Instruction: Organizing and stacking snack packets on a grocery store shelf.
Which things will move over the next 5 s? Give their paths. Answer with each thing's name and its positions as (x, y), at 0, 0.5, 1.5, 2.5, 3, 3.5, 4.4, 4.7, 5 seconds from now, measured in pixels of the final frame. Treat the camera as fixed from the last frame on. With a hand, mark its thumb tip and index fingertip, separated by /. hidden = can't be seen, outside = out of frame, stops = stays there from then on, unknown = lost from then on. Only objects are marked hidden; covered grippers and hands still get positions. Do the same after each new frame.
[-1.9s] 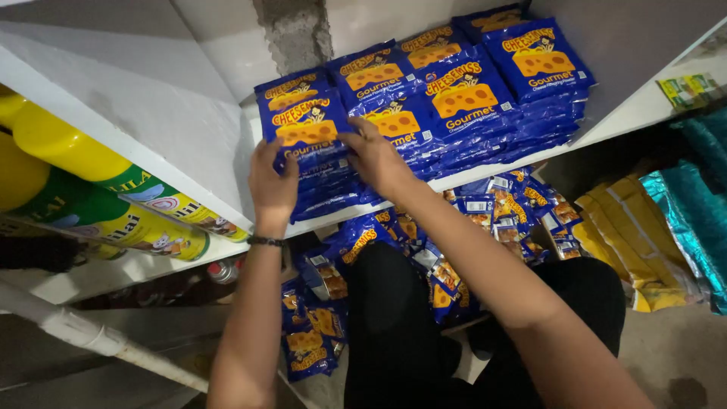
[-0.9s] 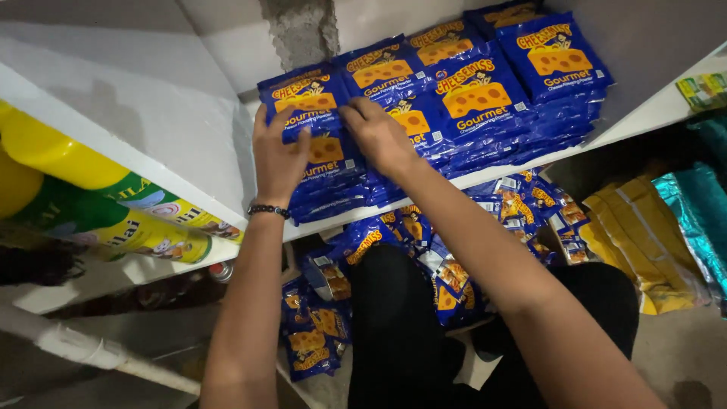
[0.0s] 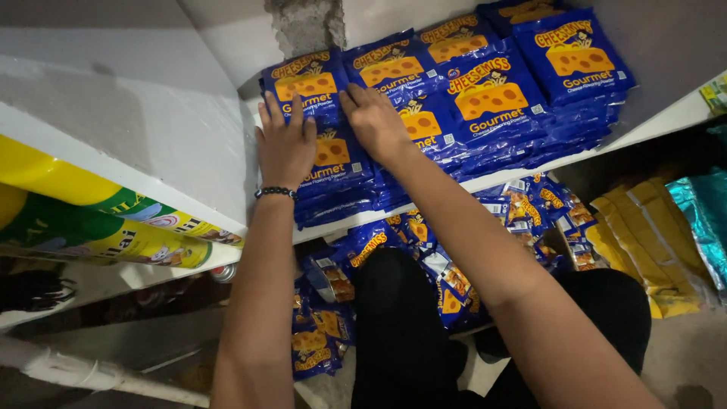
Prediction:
blue Cheesemiss cheese powder packets: hidden hidden (471, 263) (459, 252) (458, 256) (462, 255) (490, 281) (487, 282) (488, 304)
left hand: (312, 122)/(295, 94) (315, 125)/(297, 96) (445, 276)/(434, 251) (437, 271)/(438, 251) (433, 274)/(429, 248) (444, 273)/(446, 269) (473, 275)/(464, 248) (469, 272)/(466, 260) (482, 287)/(470, 281)
right hand: (353, 112)/(342, 89) (352, 116)/(343, 94) (497, 250)/(504, 234) (456, 286)/(463, 263) (456, 278)/(469, 266) (470, 264)/(475, 256) (504, 245)/(502, 236) (508, 247)/(510, 234) (484, 255)/(485, 255)

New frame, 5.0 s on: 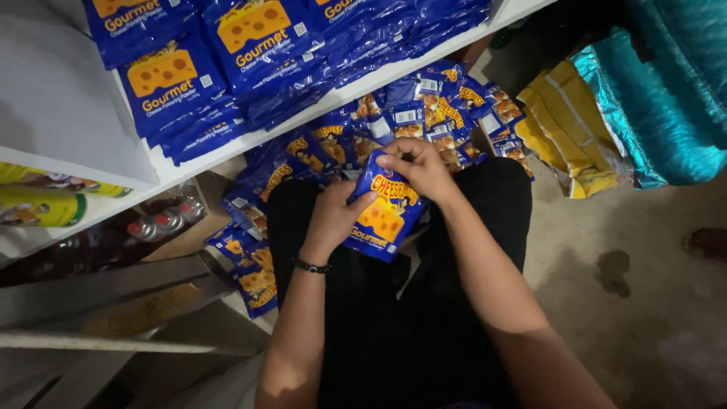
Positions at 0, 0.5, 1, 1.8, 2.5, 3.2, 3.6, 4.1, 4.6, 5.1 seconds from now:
blue Cheesemiss cheese powder packets: (384, 209) (332, 189) (323, 186) (183, 105) (151, 48) (163, 48) (165, 47) (146, 51) stops
blue Cheesemiss cheese powder packets: hidden hidden hidden hidden hidden hidden hidden (369, 204) (369, 204) (385, 197)
left hand: (375, 194)/(368, 191) (299, 187)/(297, 174) (310, 212)/(270, 179) (161, 142)/(133, 110) (125, 84)/(91, 43) (138, 65)/(108, 39) (137, 61)/(109, 39) (119, 75)/(65, 49) (300, 156)/(269, 131) (388, 203)/(366, 186)
right hand: (380, 162)/(383, 163) (352, 188)/(351, 157) (347, 174)/(347, 155) (239, 116)/(215, 55) (204, 51)/outside (199, 42)/(189, 9) (200, 43)/(191, 10) (215, 46)/(197, 10) (378, 114)/(387, 121) (413, 188)/(412, 177)

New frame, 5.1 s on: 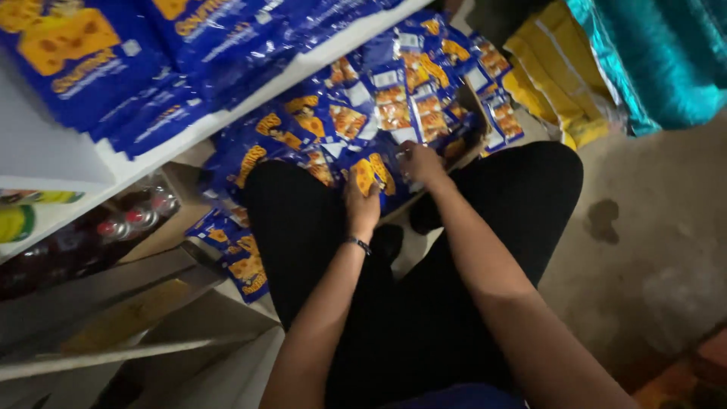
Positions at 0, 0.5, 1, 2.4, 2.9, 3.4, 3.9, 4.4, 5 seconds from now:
blue Cheesemiss cheese powder packets: (373, 176) (362, 178) (361, 176) (365, 172) (355, 164) (355, 163) (357, 158) (356, 152) (347, 147)
left hand: (376, 183)/(352, 166) (368, 198)/(341, 174) (343, 175)/(337, 171) (349, 187)/(342, 160) (330, 169)/(335, 151) (348, 185)/(342, 157) (345, 184)/(336, 152) (336, 176)/(331, 147) (326, 176)/(303, 146)
right hand: (402, 164)/(400, 151) (382, 191)/(399, 172) (376, 179)/(375, 160) (382, 170)/(381, 142) (379, 176)/(379, 149) (381, 166)/(380, 143) (389, 162)/(380, 132) (399, 164)/(381, 132) (395, 174)/(381, 130)

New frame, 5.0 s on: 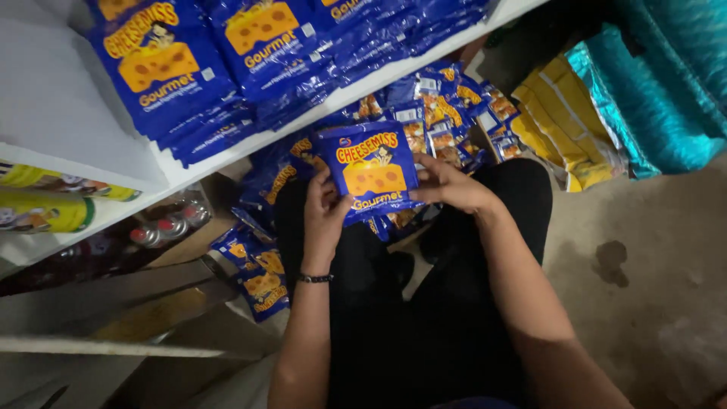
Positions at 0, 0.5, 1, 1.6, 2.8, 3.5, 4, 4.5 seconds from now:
blue Cheesemiss cheese powder packets: (371, 172) (344, 144) (302, 104) (272, 48) (257, 13) (251, 9) stops
left hand: (351, 196)/(332, 168) (318, 177)/(295, 145) (279, 139)/(250, 106) (249, 81)/(227, 49) (233, 46)/(206, 16) (226, 45)/(216, 19) (226, 48)/(222, 24) (250, 36)/(214, 2)
right hand: (413, 198)/(402, 159) (397, 178)/(382, 128) (364, 136)/(346, 85) (337, 75)/(321, 16) (312, 29)/outside (308, 27)/outside (304, 26)/outside outside

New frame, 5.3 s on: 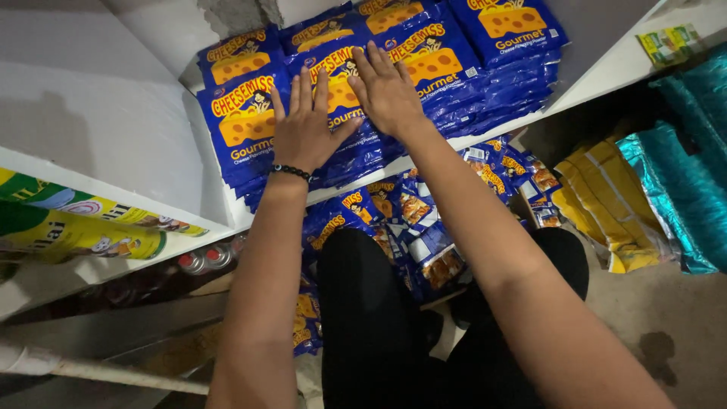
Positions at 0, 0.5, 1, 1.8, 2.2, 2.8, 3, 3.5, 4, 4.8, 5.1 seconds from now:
blue Cheesemiss cheese powder packets: (437, 260) (437, 260) (437, 260) (437, 250) (429, 246) (442, 243) (446, 250) (436, 244) (456, 247) (437, 231) (447, 238)
left hand: (361, 120)/(319, 69) (366, 139)/(351, 105) (440, 249)/(438, 239) (443, 291)/(432, 253) (428, 266)/(417, 241) (433, 254)/(437, 242) (419, 239)/(428, 235) (420, 244)/(427, 238) (431, 253)/(437, 245) (429, 259)/(426, 242) (428, 260)/(427, 248)
right hand: (351, 81)/(358, 47) (413, 106)/(413, 81) (459, 232)/(458, 226) (455, 254)/(463, 255) (434, 246)/(433, 242) (458, 239)/(457, 231) (460, 251)/(458, 237) (456, 244)/(460, 236) (469, 234)/(470, 227) (467, 233)/(472, 230) (468, 229)/(462, 227)

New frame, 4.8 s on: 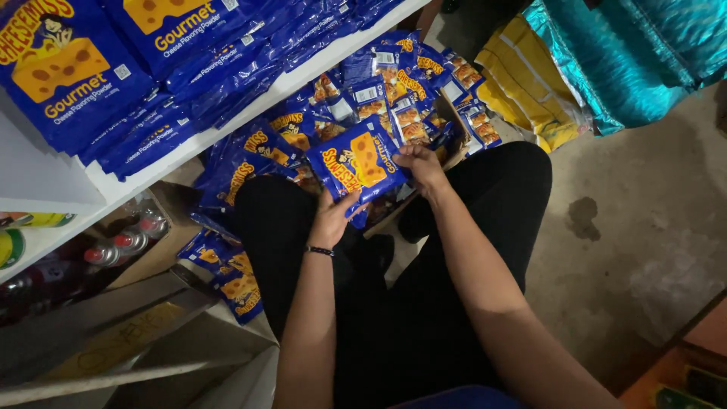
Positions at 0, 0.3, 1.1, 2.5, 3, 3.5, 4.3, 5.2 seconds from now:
blue Cheesemiss cheese powder packets: (360, 162) (369, 168) (350, 154) (357, 172) (336, 33) outside outside outside
left hand: (356, 195)/(350, 177) (355, 196)/(353, 184) (320, 176)/(320, 164) (335, 188)/(320, 158) (308, 73)/(257, 23) outside outside outside
right hand: (395, 156)/(400, 152) (390, 152)/(385, 152) (382, 146)/(378, 145) (382, 173)/(387, 138) (393, 48)/outside outside outside outside

